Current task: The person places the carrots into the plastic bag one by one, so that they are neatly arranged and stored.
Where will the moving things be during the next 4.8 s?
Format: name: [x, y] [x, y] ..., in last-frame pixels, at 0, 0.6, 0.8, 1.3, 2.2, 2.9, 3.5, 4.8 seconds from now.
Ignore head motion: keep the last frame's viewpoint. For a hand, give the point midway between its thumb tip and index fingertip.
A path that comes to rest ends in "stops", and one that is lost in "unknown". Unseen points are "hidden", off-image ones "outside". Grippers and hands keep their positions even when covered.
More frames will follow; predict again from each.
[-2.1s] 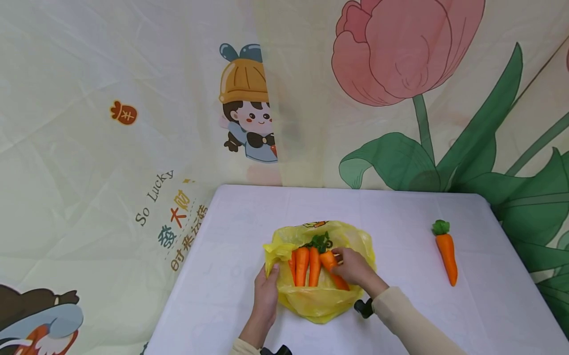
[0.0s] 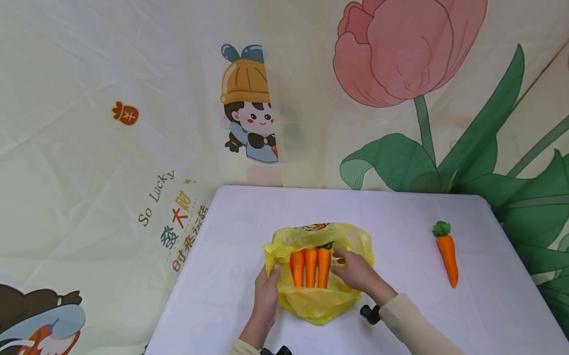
orange carrot with bushy green leaves: [448, 256] [448, 256] [448, 256] [448, 256] [450, 256] [442, 253] [422, 239] [335, 244]
right hand: [316, 255] [335, 242] [355, 236] [413, 232] [436, 251] [428, 254] [405, 239] [319, 242]

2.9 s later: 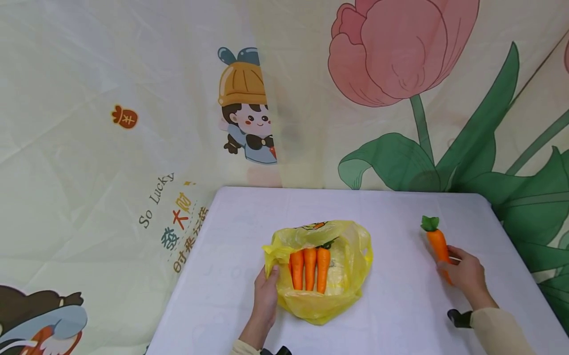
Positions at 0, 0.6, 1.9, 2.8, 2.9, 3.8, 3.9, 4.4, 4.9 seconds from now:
orange carrot with bushy green leaves: [440, 251] [418, 238] [331, 244] [318, 269] [319, 269] [332, 267] stops
right hand: [427, 253] [403, 238] [317, 242] [308, 270] [308, 271] [322, 262] stops

